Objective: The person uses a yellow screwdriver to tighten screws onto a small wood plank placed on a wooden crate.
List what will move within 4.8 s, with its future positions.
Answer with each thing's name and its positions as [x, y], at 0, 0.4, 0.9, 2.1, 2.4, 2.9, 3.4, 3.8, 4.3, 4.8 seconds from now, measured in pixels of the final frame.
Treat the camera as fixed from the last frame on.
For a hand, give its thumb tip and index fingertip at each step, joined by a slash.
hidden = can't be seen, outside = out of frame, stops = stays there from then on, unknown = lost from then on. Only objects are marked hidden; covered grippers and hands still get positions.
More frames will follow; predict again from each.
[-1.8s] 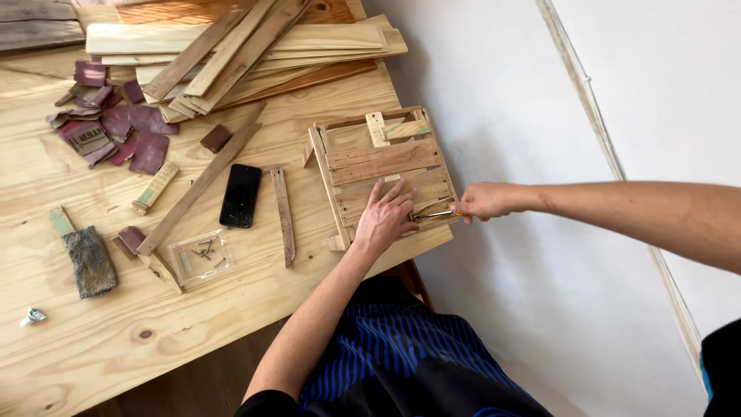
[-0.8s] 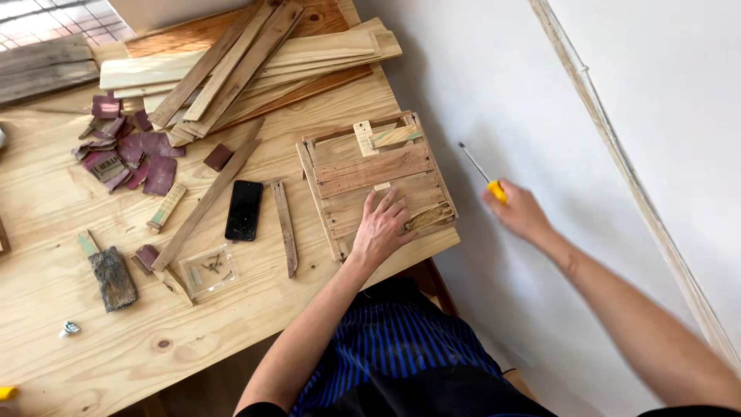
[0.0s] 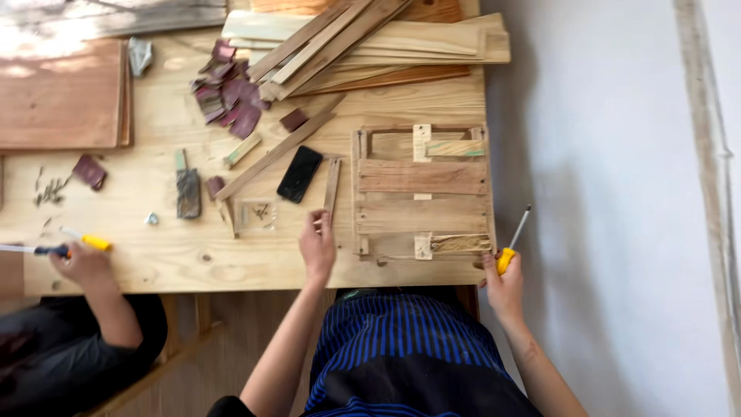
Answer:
yellow screwdriver: [512, 246] [533, 227] [505, 275] [504, 243] [508, 235] [520, 195] [495, 246] [427, 284] [464, 295] [490, 247]
wooden crate: [423, 193] [441, 178] [451, 178] [464, 189] [444, 204] [432, 203] [416, 216] [409, 220] [402, 214] [404, 212]
small metal screw: hidden hidden hidden hidden hidden hidden hidden hidden [376, 142] [367, 155]
left hand: [328, 215]/[328, 212] [290, 229]/[289, 229] [268, 206]/[261, 208] [373, 157]/[375, 159] [353, 204]/[356, 208] [348, 237]/[350, 238] [347, 181]/[351, 177] [399, 143]/[402, 141] [402, 157]/[402, 143] [375, 157]/[378, 156]
right hand: [488, 250]/[496, 257] [512, 221]/[519, 230] [493, 271]/[492, 276] [465, 255]/[491, 245] [460, 255]/[484, 240] [485, 214]/[509, 206] [468, 248]/[481, 256] [399, 284]/[411, 286] [438, 291]/[443, 300] [460, 256]/[477, 261]

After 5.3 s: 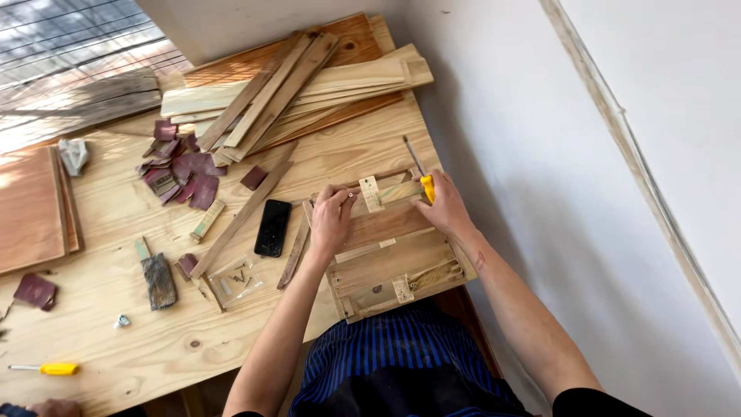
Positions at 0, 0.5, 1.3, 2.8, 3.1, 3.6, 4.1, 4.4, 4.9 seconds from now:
yellow screwdriver: [424, 176] [413, 170] [427, 164] [426, 161] [433, 160] [430, 161] [430, 161] [424, 161] [403, 176]
small metal screw: [351, 195] [376, 189] [380, 192] [378, 192] [379, 192] [375, 189] hidden hidden hidden
left hand: [353, 195]/[359, 189] [374, 191]/[374, 188] [381, 196]/[380, 193] [378, 194]/[377, 193] [379, 194]/[377, 192] [376, 190]/[373, 189] [379, 193]/[380, 192] stops
right hand: [412, 204]/[423, 185] [412, 197]/[417, 182] [417, 197]/[425, 176] [417, 197]/[424, 172] [422, 196]/[432, 175] [421, 194]/[430, 173] [418, 193]/[427, 171] [431, 171]/[431, 164] [412, 176]/[415, 173]

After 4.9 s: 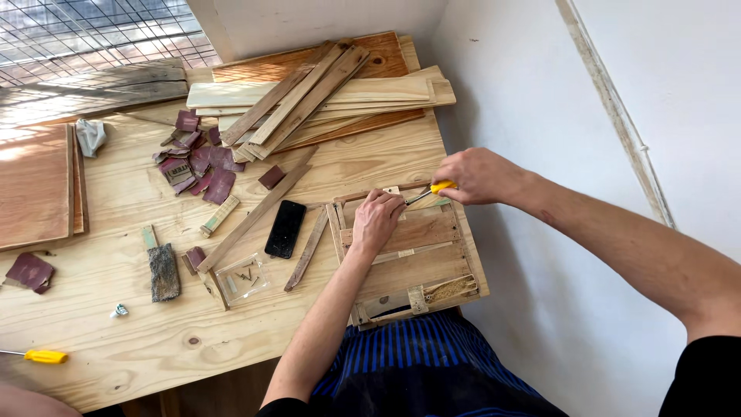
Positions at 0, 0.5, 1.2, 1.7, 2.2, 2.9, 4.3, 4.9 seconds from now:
right hand: [442, 191]/[444, 189] [435, 193]/[433, 190] [433, 187]/[429, 183] [431, 185]/[436, 183] [438, 188]/[447, 180] [442, 185]/[434, 176] [435, 193]/[431, 174] [444, 190]/[435, 185]

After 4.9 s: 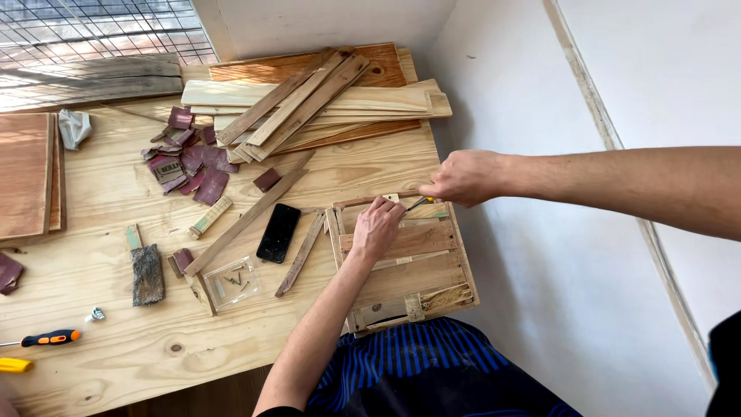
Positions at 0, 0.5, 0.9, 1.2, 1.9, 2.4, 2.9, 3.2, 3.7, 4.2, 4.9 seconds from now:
yellow screwdriver: [426, 199] [429, 198] [433, 194] [432, 200] [471, 255] [475, 283] [473, 285] [486, 278] [453, 204] [445, 195] [445, 197]
right hand: [448, 197]/[439, 191] [447, 200]/[444, 191] [439, 191]/[452, 197] [442, 203]/[442, 194] [473, 277]/[473, 261] [462, 305]/[467, 283] [464, 304]/[468, 282] [476, 293]/[483, 273] [459, 210]/[466, 205] [453, 195]/[460, 196] [447, 194]/[461, 200]

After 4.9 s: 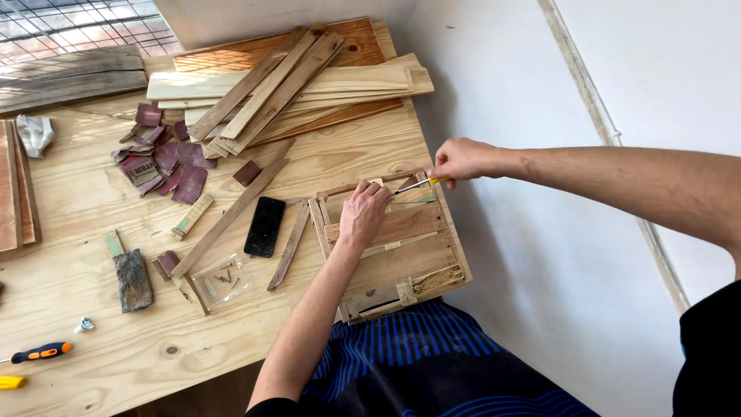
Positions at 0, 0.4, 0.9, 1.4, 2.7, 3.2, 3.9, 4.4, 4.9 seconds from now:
yellow screwdriver: [428, 181] [420, 180] [415, 179] [413, 181] [419, 182] [412, 181] stops
right hand: [430, 177]/[445, 183] [426, 184]/[432, 176] [422, 183]/[426, 174] [421, 186]/[418, 174] [425, 190]/[423, 174] [425, 189]/[413, 174] [425, 183]/[419, 176] [407, 173]/[414, 173] [416, 181]/[420, 176]

